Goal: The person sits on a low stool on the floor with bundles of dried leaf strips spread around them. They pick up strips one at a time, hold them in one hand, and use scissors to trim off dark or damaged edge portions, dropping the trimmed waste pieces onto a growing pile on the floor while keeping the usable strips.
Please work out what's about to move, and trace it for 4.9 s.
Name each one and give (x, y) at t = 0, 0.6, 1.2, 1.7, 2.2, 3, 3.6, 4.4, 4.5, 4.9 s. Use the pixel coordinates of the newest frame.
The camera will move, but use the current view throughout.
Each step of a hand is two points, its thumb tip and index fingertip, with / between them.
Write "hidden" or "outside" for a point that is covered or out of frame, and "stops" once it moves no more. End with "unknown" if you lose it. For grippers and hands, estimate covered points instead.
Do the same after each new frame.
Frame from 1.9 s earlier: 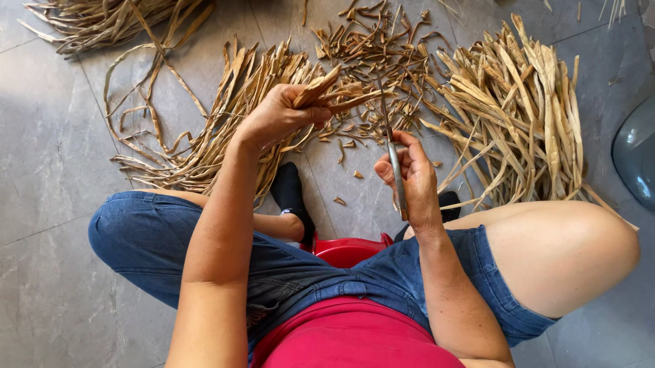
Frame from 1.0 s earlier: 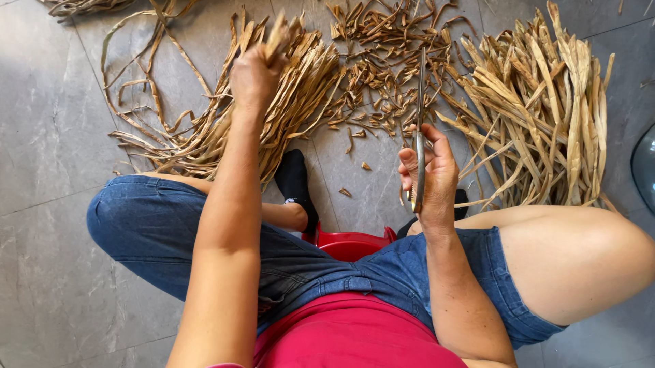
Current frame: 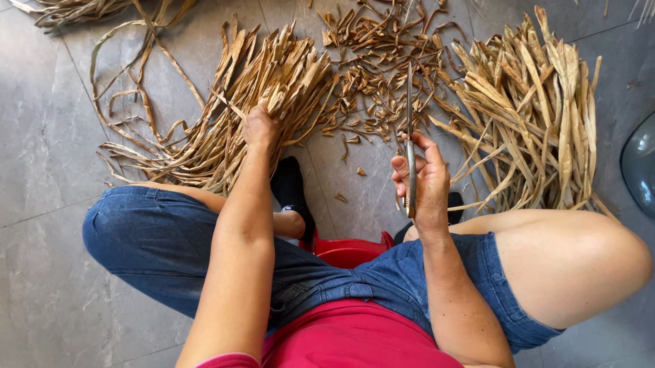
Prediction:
large metal scissors: (410, 143) (399, 141) (387, 149) (389, 154) (388, 161) (383, 158) (407, 148) (431, 148) (412, 148) (412, 154)
bunch of dried leaf strips: (264, 108) (270, 75) (296, 114) (295, 117) (299, 117) (320, 129) (305, 116) (373, 163) (373, 163) (385, 167)
left hand: (281, 111)/(271, 107) (300, 72)/(297, 64) (319, 134)/(318, 120) (321, 138)/(323, 122) (324, 138)/(324, 124) (337, 149)/(336, 134) (329, 127)/(332, 123) (379, 178)/(378, 169) (379, 180)/(378, 170) (376, 179)/(380, 118)
right hand: (395, 160)/(405, 136) (379, 163)/(398, 131) (373, 175)/(387, 141) (375, 177)/(385, 145) (365, 197)/(386, 148) (362, 182)/(382, 147) (385, 184)/(407, 139) (399, 161)/(426, 131) (387, 170)/(414, 140) (368, 185)/(403, 145)

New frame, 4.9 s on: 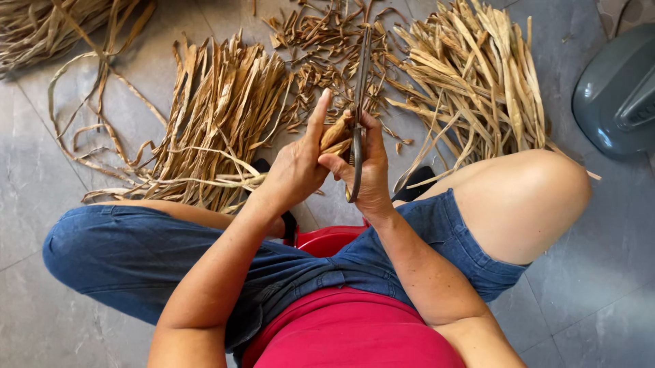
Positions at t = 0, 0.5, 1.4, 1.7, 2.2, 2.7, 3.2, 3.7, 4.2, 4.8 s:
large metal scissors: (358, 121) (559, 89) (467, 101) (431, 93) (459, 93) (351, 137) (355, 137) (395, 118) (404, 113) (375, 130)
bunch of dried leaf strips: (336, 138) (394, 104) (337, 118) (259, 103) (190, 78) (291, 94) (291, 92) (309, 114) (302, 116) (304, 121)
left hand: (332, 154)/(318, 90) (242, 124)/(248, 104) (238, 73)/(263, 77) (116, 23)/(136, 9) (175, 57)/(220, 52) (301, 107)/(320, 108) (307, 115)/(321, 114) (314, 133)/(312, 126) (306, 131)/(300, 126) (299, 134)/(293, 123)
right hand: (322, 158)/(348, 114) (498, 98)/(540, 75) (413, 124)/(450, 92) (393, 119)/(413, 94) (434, 99)/(460, 87) (335, 169)/(352, 125) (340, 166)/(353, 130) (371, 149)/(395, 106) (377, 142)/(395, 110) (353, 157)/(374, 121)

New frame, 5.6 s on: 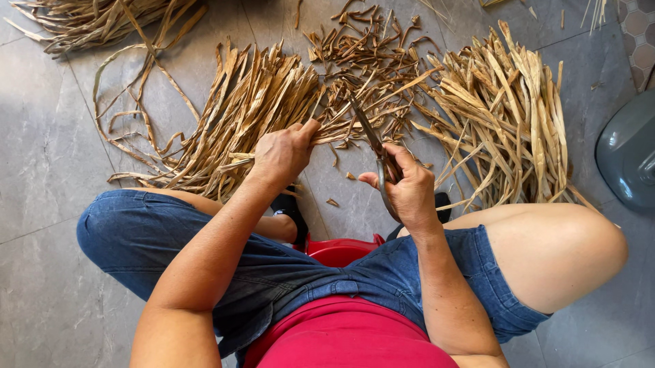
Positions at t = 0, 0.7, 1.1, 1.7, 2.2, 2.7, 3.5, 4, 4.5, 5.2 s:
large metal scissors: (381, 155) (420, 134) (422, 140) (425, 133) (418, 137) (421, 133) (399, 137) (546, 165) outside hidden
bunch of dried leaf strips: (325, 133) (331, 137) (326, 131) (332, 136) (330, 131) (335, 137) (392, 121) (465, 167) (629, 90) hidden
left hand: (314, 138)/(313, 129) (323, 147)/(322, 135) (326, 145)/(327, 139) (327, 157)/(337, 159) (326, 153)/(339, 157) (332, 160)/(343, 167) (410, 170)/(405, 125) (381, 183)/(383, 164) unknown
right hand: (359, 179)/(383, 145) (396, 150)/(410, 130) (398, 152)/(407, 138) (410, 146)/(408, 130) (407, 144)/(401, 135) (409, 144)/(403, 136) (383, 155)/(372, 152) (492, 167)/(512, 150) outside (540, 244)/(537, 243)

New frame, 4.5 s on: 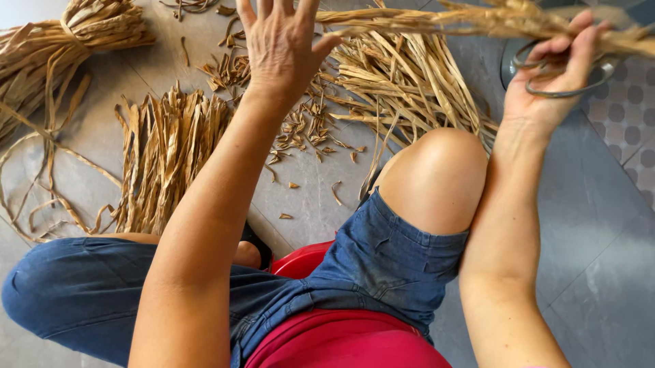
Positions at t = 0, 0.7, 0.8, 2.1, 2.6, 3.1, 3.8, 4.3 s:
large metal scissors: (573, 56) hidden hidden (346, 106) (357, 102) (343, 106) (311, 117) (434, 58)
bunch of dried leaf strips: hidden hidden hidden (205, 176) (195, 148) (195, 132) (261, 141) (201, 140)
right hand: (597, 22)/(600, 9) (480, 185)/(477, 185) (471, 200)/(469, 200) (338, 135)/(347, 105) (349, 129)/(356, 97) (338, 132)/(341, 111) (304, 138)/(315, 110) (396, 72)/(419, 56)

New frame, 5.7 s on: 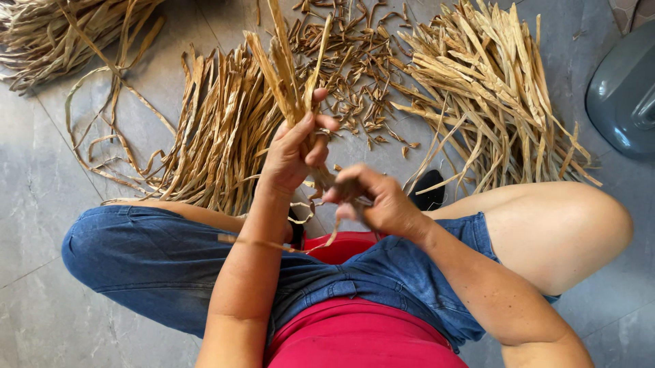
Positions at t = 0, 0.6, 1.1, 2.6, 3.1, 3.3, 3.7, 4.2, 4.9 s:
large metal scissors: (350, 194) (458, 98) (391, 119) (412, 133) (380, 149) (380, 148) (404, 136) (402, 140) (394, 144)
bunch of dried leaf strips: (304, 123) (373, 161) (359, 139) (308, 122) (319, 127) (320, 125) (309, 124) (315, 127) (324, 131)
left hand: (306, 115)/(321, 94) (373, 171)/(395, 174) (366, 144)/(379, 121) (328, 122)/(341, 119) (343, 129)/(345, 133) (345, 131)/(347, 129) (323, 122)/(343, 120) (338, 131)/(350, 133) (347, 136)/(349, 125)
right hand: (341, 207)/(343, 180) (416, 118)/(426, 101) (369, 144)/(381, 126) (393, 159)/(400, 141) (365, 182)/(385, 142) (367, 177)/(385, 141) (383, 163)/(399, 133) (381, 166)/(400, 131) (377, 175)/(395, 136)

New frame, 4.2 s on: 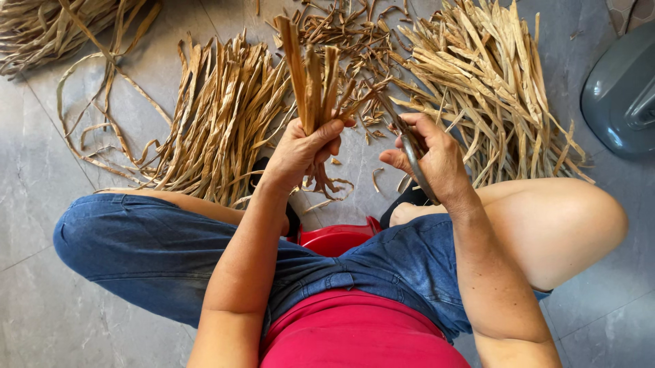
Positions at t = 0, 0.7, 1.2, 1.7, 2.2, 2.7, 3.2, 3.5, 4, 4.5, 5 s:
large metal scissors: (402, 133) (394, 136) (403, 131) (401, 132) (397, 138) (398, 137) (438, 112) (465, 106) (399, 141) (409, 130) (393, 117)
bunch of dried leaf strips: (315, 118) (323, 122) (315, 117) (319, 121) (327, 129) (329, 135) (341, 141) (347, 149) (352, 159) (357, 137) (374, 138)
left hand: (338, 121)/(350, 124) (348, 128)/(350, 117) (324, 112)/(330, 133) (332, 117)/(336, 136) (340, 126)/(340, 148) (335, 127)/(327, 160) (350, 145)/(342, 164) (359, 152)/(356, 170) (368, 179)/(363, 170) (374, 158)/(376, 149) (381, 159)/(382, 152)
right hand: (381, 159)/(400, 123) (376, 167)/(395, 129) (383, 159)/(400, 132) (383, 163)/(399, 136) (381, 170)/(398, 130) (382, 167)/(398, 137) (405, 135)/(420, 110) (425, 123)/(445, 96) (396, 147)/(400, 115) (397, 134)/(410, 96) (368, 134)/(382, 109)

